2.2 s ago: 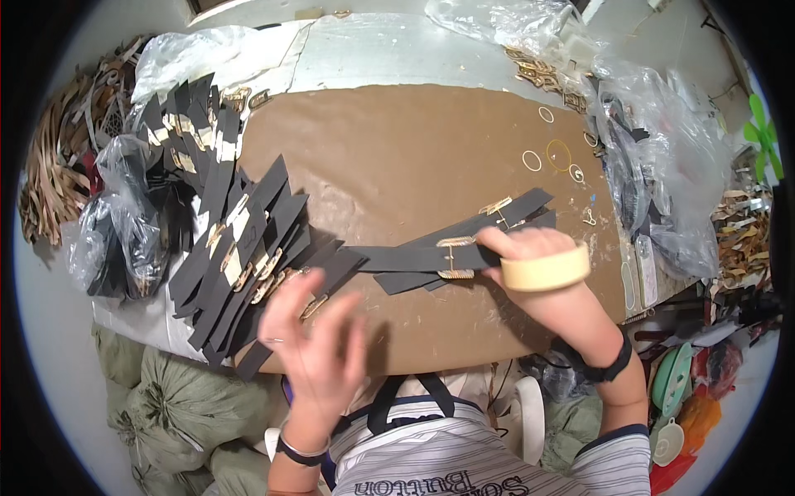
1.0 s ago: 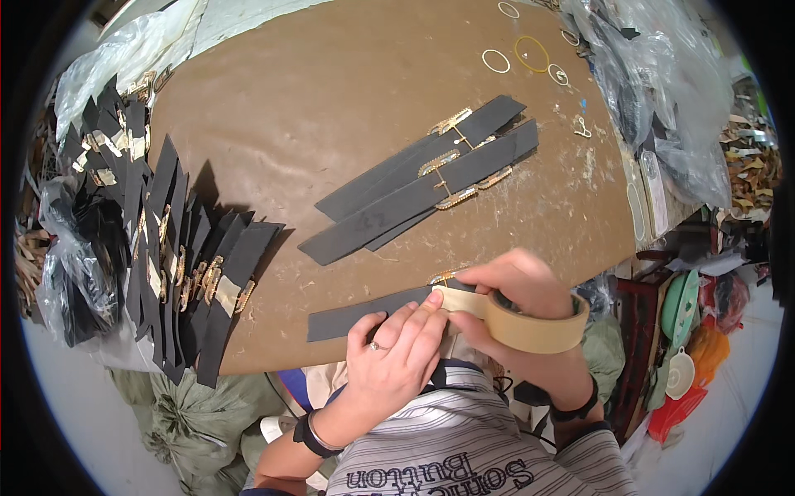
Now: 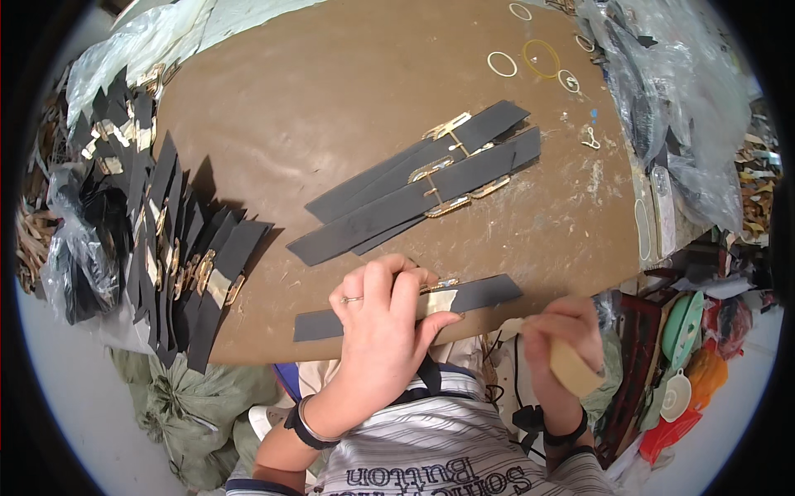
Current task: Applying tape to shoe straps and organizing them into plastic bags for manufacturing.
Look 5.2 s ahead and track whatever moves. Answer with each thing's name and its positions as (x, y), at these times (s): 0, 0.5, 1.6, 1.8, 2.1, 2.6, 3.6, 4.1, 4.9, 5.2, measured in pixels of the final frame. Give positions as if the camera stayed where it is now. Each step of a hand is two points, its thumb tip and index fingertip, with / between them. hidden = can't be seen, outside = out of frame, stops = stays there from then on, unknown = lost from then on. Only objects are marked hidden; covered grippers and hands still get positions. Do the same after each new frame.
roll of masking tape: (575, 367) (571, 332) (511, 325) (527, 317) (520, 329) (584, 349) (580, 341) (521, 316) (529, 326) (592, 335)
black strap with gold buckle: (429, 301) (252, 248) (242, 272) stops
black strap with gold buckle: (422, 195) (422, 195) (404, 307) (415, 304) (435, 306) (424, 306) (230, 233) stops
black strap with gold buckle: (425, 162) (425, 162) (425, 162) (425, 162) (425, 162) (425, 162) (432, 301) (426, 304) (444, 299) (431, 296)
left hand: (446, 309)/(427, 277) (267, 237)/(230, 199) (424, 343)/(423, 318) (430, 339)/(442, 299) (442, 303)/(442, 285) (446, 318)/(421, 289) (397, 333)/(422, 299) (434, 350)/(442, 327) (455, 284)/(446, 287) (451, 305)/(426, 273)
right hand: (522, 331)/(531, 323) (515, 302)/(519, 271) (452, 312)/(444, 285) (464, 305)/(460, 287) (463, 302)/(468, 284) (528, 327)/(536, 320) (530, 334)/(533, 295) (454, 300)/(451, 272) (469, 299)/(476, 290) (537, 311)/(548, 306)

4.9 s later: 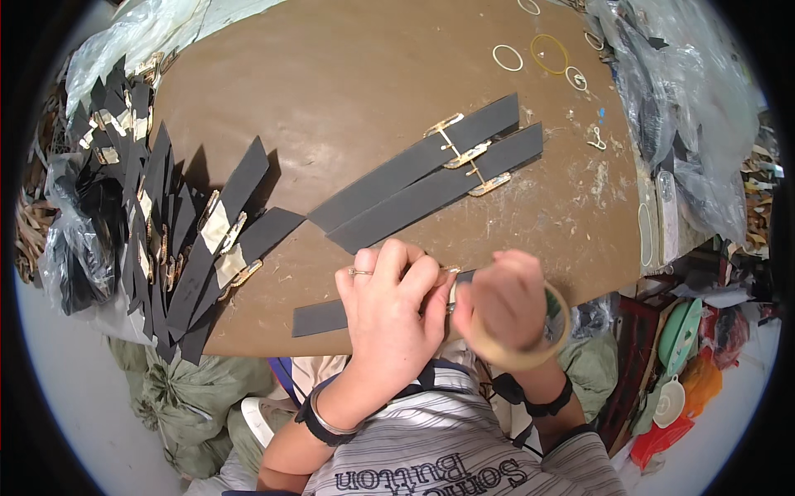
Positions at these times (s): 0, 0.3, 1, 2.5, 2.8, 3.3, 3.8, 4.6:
roll of masking tape: (522, 329) (586, 340) (574, 325) (516, 338) (533, 324) (521, 341) (570, 325) (535, 235)
black strap with gold buckle: (435, 298) (422, 294) (257, 253) stops
black strap with gold buckle: (445, 187) (445, 187) (459, 176) (411, 323) (414, 319) (429, 315) (421, 318) (432, 319)
black strap with gold buckle: (420, 160) (420, 160) (423, 155) (398, 274) (398, 274) (398, 274) (398, 274) (421, 269)
left hand: (446, 282)/(437, 286) (442, 304)/(416, 271) (412, 217)/(414, 163) (420, 370)/(431, 343) (424, 355)/(433, 319) (437, 307)/(429, 309) (432, 345)/(404, 310) (409, 287)/(403, 261)
right hand: (460, 299)/(467, 290) (530, 314)/(541, 309) (531, 344)/(540, 247) (447, 318)/(445, 289) (468, 318)/(466, 298) (464, 313)/(465, 304) (514, 321)/(513, 308) (467, 251)/(457, 214)

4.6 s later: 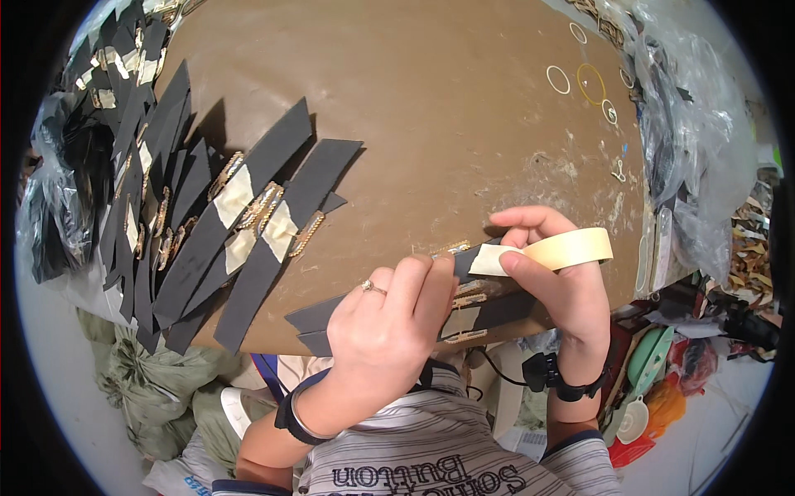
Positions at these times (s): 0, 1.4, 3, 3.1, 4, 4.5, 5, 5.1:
roll of masking tape: (566, 250) (555, 271) (636, 230) stops
black strap with gold buckle: (457, 321) (457, 321) (442, 321) (445, 325) (597, 310) (583, 286) (543, 102) (497, 96)
black strap with gold buckle: (447, 269) (448, 272) (439, 302) (439, 304) (601, 294) (582, 270) (540, 94) (496, 86)
clear plastic bag: (702, 143) (702, 143) (756, 142) hidden (663, 95) (626, 119) (558, 85) (511, 92)
left hand: (437, 287)/(440, 261) (446, 285)/(448, 271) (438, 329)/(445, 301) (437, 332)/(442, 305) (562, 303)/(574, 250) (506, 156)/(521, 119) (466, 313)/(482, 230) (305, 312)/(276, 220)
right hand: (503, 258)/(496, 219) (482, 258)/(490, 254) (702, 37)/(690, 23) (691, 17)/outside (581, 288)/(543, 213) (567, 207)/(564, 142) (586, 74)/(576, 66) (591, 118)/(581, 102)

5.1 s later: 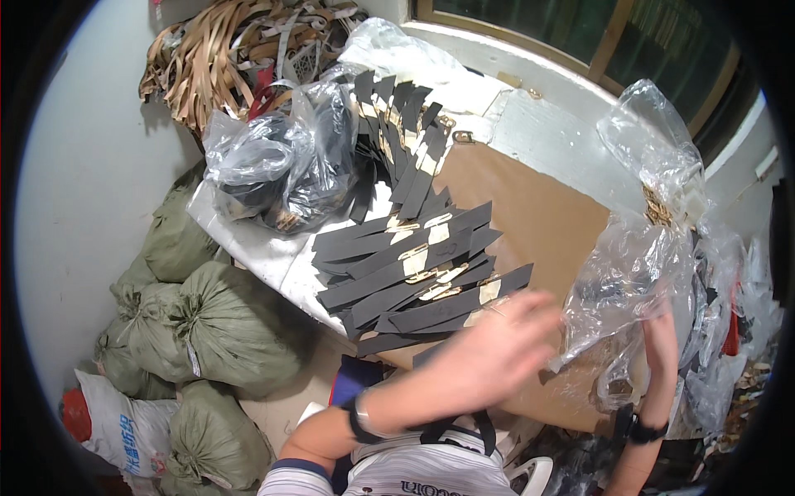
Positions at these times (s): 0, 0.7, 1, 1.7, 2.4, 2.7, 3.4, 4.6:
bunch of black buckled straps: (420, 270) (440, 268) (441, 267) (447, 277) (467, 301) (664, 218) (634, 485) (684, 318)
clear plastic bag: (621, 291) (621, 291) (621, 291) (621, 291) (621, 291) (621, 291) (636, 317) (661, 304)
left hand: (537, 345)/(550, 306) (391, 278)/(390, 252) (385, 311)/(398, 278) (401, 353)/(372, 276) (356, 305)/(358, 278) (430, 303)/(438, 274) (558, 345)/(547, 331) (540, 347)/(548, 278)
right hand: (646, 311)/(643, 300) (460, 319)/(382, 288) (437, 313)/(358, 285) (443, 344)/(380, 291) (448, 342)/(439, 327) (668, 198)/(673, 171) (670, 468)/(678, 429) (717, 267)/(715, 254)

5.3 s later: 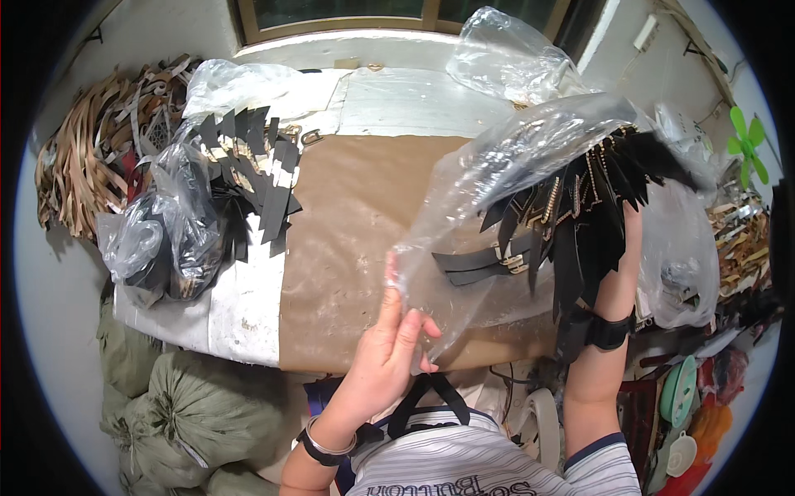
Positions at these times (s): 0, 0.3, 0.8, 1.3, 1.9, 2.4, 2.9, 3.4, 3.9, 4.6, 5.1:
bunch of black buckled straps: (584, 198) (593, 229) (595, 242) (593, 234) (565, 202) (517, 189) (449, 214) (415, 317) (403, 286) (394, 261) (420, 256)
clear plastic bag: (515, 217) (515, 220) (525, 221) (528, 211) (494, 232) (451, 226) (435, 245) (481, 283) (388, 223) (457, 245) (458, 244)
left hand: (417, 316)/(385, 260) (406, 318)/(369, 265) (413, 344)/(375, 281) (428, 339)/(384, 277) (350, 357)/(320, 275) (304, 332)/(265, 270) (340, 322)/(274, 248) (345, 376)/(325, 342) (500, 335)/(523, 284) (498, 318)/(515, 250) (418, 250)/(407, 246)
right hand: (596, 239)/(594, 217) (567, 340)/(576, 307) (579, 256)/(572, 221) (576, 256)/(569, 226) (560, 136)/(554, 125) (548, 128)/(543, 128) (545, 208)/(545, 170) (669, 386)/(679, 355) (456, 320)/(410, 206) (539, 299)/(533, 279) (521, 290)/(518, 280)

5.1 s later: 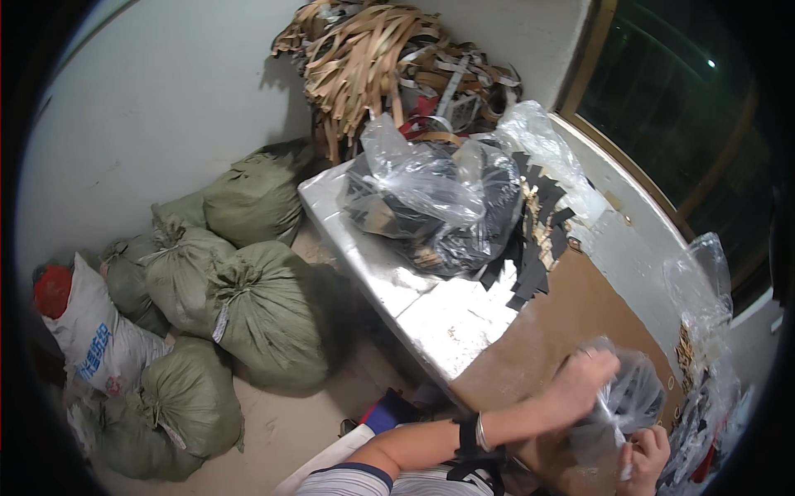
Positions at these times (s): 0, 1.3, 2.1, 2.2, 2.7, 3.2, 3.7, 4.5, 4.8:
bunch of black buckled straps: (621, 394) (623, 381) (601, 395) (597, 398) (597, 388) (606, 388) (560, 365) (646, 381) (675, 330)
clear plastic bag: (616, 399) (615, 397) (585, 401) (582, 402) (587, 384) (599, 382) (555, 368) (639, 377) (672, 325)
left hand: (610, 388)/(606, 381) (614, 416)/(623, 404) (526, 450)/(566, 410) (521, 449)/(563, 408) (528, 430)/(567, 389) (540, 410)/(570, 378) (493, 410)/(528, 373) (641, 346)/(636, 344) (679, 289)/(675, 288)
right hand: (627, 448)/(629, 441) (618, 422)/(627, 426) (560, 476)/(566, 473) (563, 477)/(568, 474) unknown

